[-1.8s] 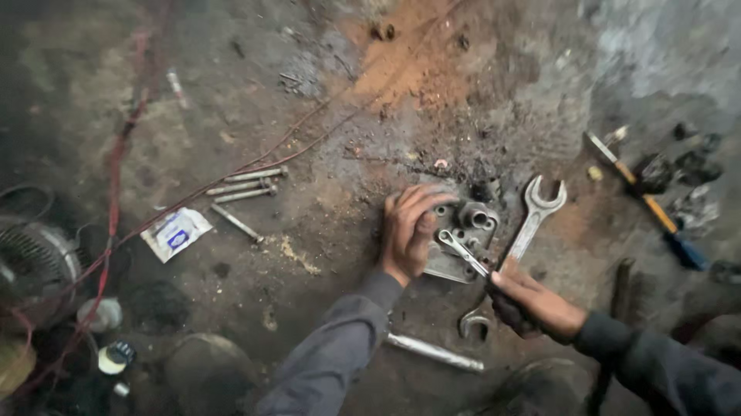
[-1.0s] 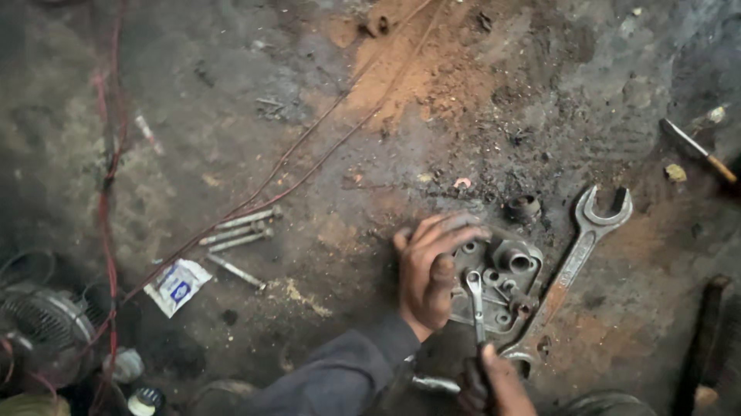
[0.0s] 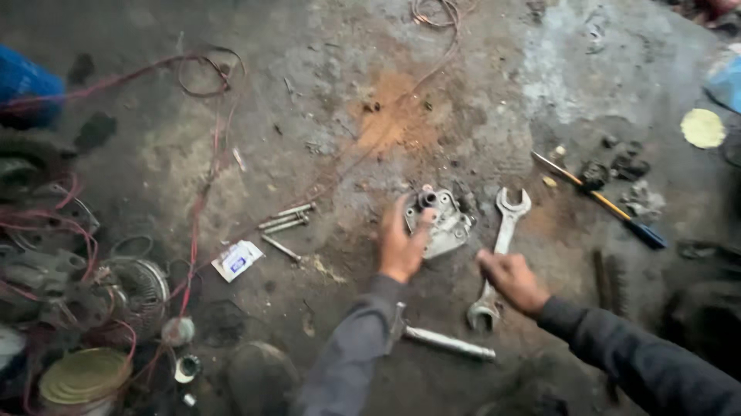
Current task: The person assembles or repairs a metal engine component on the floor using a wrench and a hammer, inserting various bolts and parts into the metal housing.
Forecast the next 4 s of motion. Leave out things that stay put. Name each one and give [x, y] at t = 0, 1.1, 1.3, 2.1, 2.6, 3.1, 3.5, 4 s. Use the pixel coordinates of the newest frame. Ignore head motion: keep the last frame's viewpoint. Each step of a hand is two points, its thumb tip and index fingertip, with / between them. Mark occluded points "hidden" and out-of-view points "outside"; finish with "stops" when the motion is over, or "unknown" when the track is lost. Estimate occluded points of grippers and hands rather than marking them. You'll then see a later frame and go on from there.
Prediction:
slim silver ring wrench: [491, 277] [488, 200] [488, 193] [496, 228] [487, 230] [485, 229] [488, 200] [490, 231]
left hand: [436, 217]/[411, 196] [437, 225]/[404, 210] [438, 223]/[405, 209] [442, 222]/[411, 207] [443, 219]/[411, 205] stops
right hand: [479, 260]/[486, 282] [459, 235]/[462, 217] [451, 235]/[447, 220] [458, 232]/[458, 221] [459, 231]/[463, 232] [461, 228]/[459, 220] [462, 231]/[460, 223] [462, 231]/[470, 226]

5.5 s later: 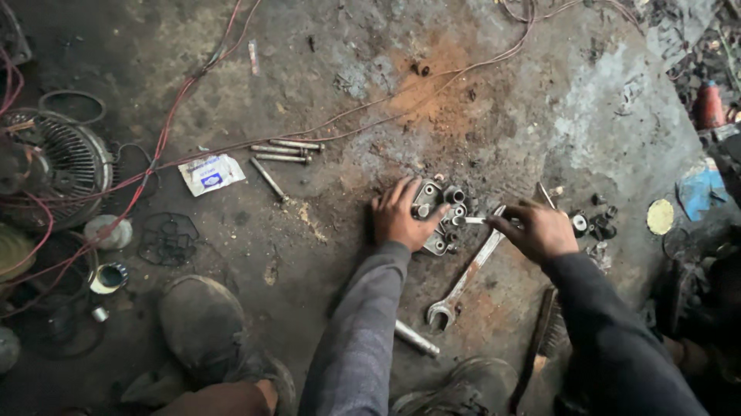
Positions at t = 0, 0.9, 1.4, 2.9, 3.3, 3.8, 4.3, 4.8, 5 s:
slim silver ring wrench: [516, 223] [404, 251] [489, 239] [468, 255] [403, 238] [483, 265] [502, 220] [407, 238] [443, 265]
left hand: [448, 210]/[420, 181] [448, 225]/[443, 213] [445, 218]/[438, 209] [448, 218]/[443, 209] [455, 221]/[448, 206] [454, 221]/[451, 211] [445, 221]/[443, 213] [460, 221]/[455, 207] [452, 220]/[447, 208]
right hand: [495, 223]/[507, 216] [401, 240]/[415, 224] [469, 230]/[488, 241] [450, 235]/[458, 238] [403, 226]/[408, 214] [472, 235]/[472, 239] [468, 221]/[477, 212] [418, 232]/[410, 222] [445, 240]/[445, 241]

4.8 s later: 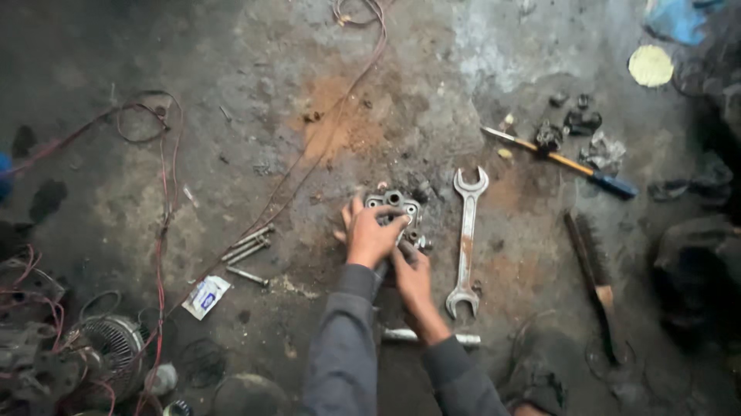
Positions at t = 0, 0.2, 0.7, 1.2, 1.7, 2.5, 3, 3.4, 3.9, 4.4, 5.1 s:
slim silver ring wrench: [391, 257] [435, 259] [461, 217] [398, 275] [464, 209] [433, 275] [463, 231] [451, 190] [448, 275] [442, 295] [450, 297]
left hand: [408, 219]/[400, 210] [404, 222]/[396, 215] [402, 222]/[395, 215] [405, 220]/[399, 210] [402, 220]/[394, 211] [405, 222]/[396, 212] [403, 225]/[400, 220] [400, 227]/[397, 219] [404, 233]/[399, 224] [409, 234]/[402, 224] [411, 239]/[409, 231]
right hand: [394, 247]/[387, 242] [419, 239]/[427, 238] [425, 221]/[437, 212] [406, 244]/[397, 245] [421, 217]/[447, 211] [424, 245]/[428, 258] [436, 222]/[450, 222] [433, 207]/[446, 191] [448, 278]/[444, 272] [442, 296]/[443, 293] [445, 287]/[444, 294]

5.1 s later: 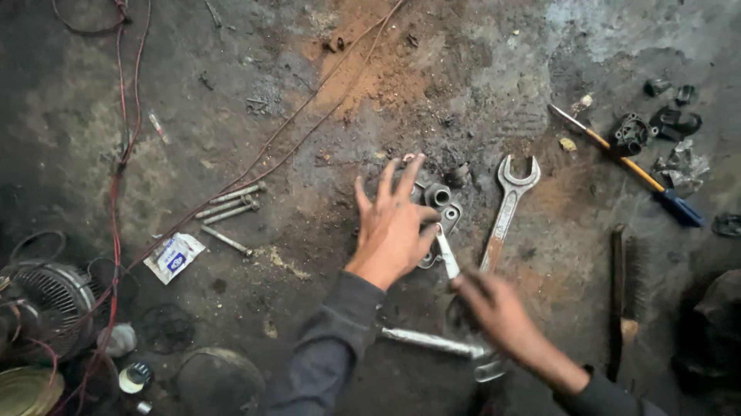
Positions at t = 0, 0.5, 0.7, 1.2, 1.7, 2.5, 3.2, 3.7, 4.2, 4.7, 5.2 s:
slim silver ring wrench: [461, 295] [398, 284] [407, 259] [515, 251] [513, 224] [518, 245] [407, 291] [517, 242] [385, 258] [377, 226] [383, 275]
left hand: [436, 231]/[435, 218] [443, 237]/[443, 219] [449, 241]/[447, 223] [438, 234]/[440, 218] [437, 230]/[439, 217] [440, 232]/[442, 216] [443, 236]/[443, 220] [440, 234]/[441, 217] [444, 233]/[444, 218] [402, 235]/[379, 200] [410, 261]/[397, 243]
right hand: [459, 284]/[453, 287] [401, 269]/[389, 257] [434, 262]/[425, 247] [479, 238]/[486, 233] [472, 229]/[487, 220] [485, 236]/[496, 233] [416, 280]/[403, 271] [489, 242]/[498, 234] [397, 285]/[391, 276] [446, 268]/[430, 265] [439, 294]/[429, 278]

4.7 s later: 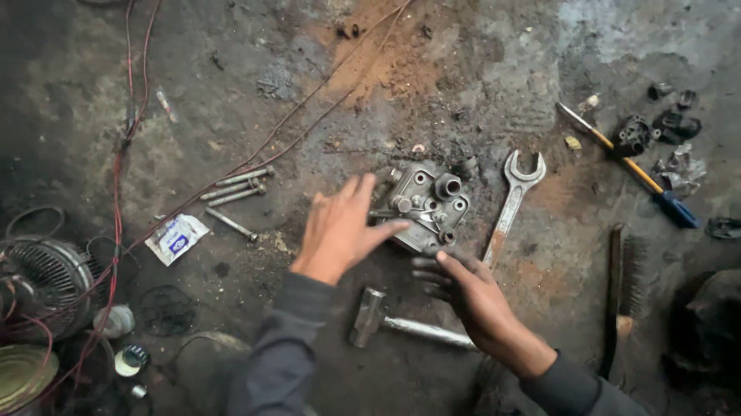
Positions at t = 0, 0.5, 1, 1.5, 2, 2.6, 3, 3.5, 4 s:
slim silver ring wrench: [377, 214] [382, 263] [510, 235] [510, 194] [447, 285] [489, 271] [463, 283] [519, 201] [426, 286]
left hand: [403, 223]/[380, 188] [410, 249]/[396, 232] [431, 210]/[409, 181] [442, 218]/[418, 171] [449, 218]/[419, 178] [440, 219]/[417, 178] [443, 216]/[420, 172] stops
right hand: [445, 257]/[427, 254] [436, 283]/[426, 267] [492, 229]/[503, 218] [492, 208]/[505, 200] [448, 282]/[438, 277] [481, 265]/[479, 260] [458, 270]/[451, 269] [499, 216]/[513, 197] [430, 275]/[422, 270]

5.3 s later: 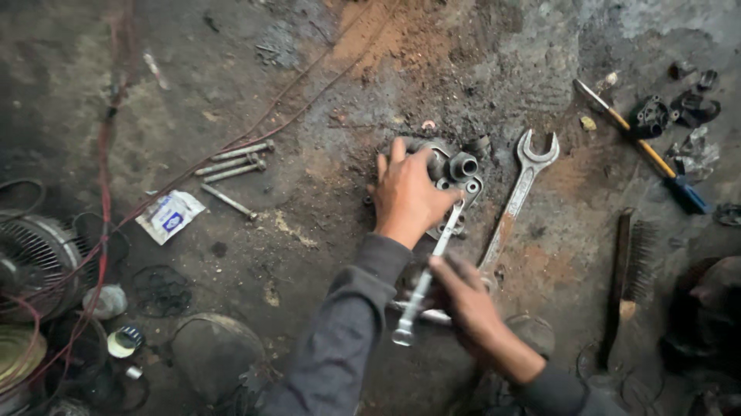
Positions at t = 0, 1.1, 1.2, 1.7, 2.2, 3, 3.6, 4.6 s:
slim silver ring wrench: [431, 266] [531, 150] [526, 144] [510, 250] [461, 271] [393, 227] [480, 251] [519, 241]
left hand: [460, 196]/[435, 157] [432, 167]/[437, 171] [420, 163]/[439, 170] [407, 157]/[421, 141] [405, 157]/[421, 149] [385, 155]/[407, 140] [383, 155]/[412, 159] [389, 160]/[416, 162]
right hand: [441, 261]/[428, 265] [506, 181]/[518, 152] [501, 178]/[508, 143] [496, 231]/[499, 238] [464, 241]/[453, 267] [429, 211]/[406, 211] [481, 227]/[469, 232] [497, 234]/[496, 223]

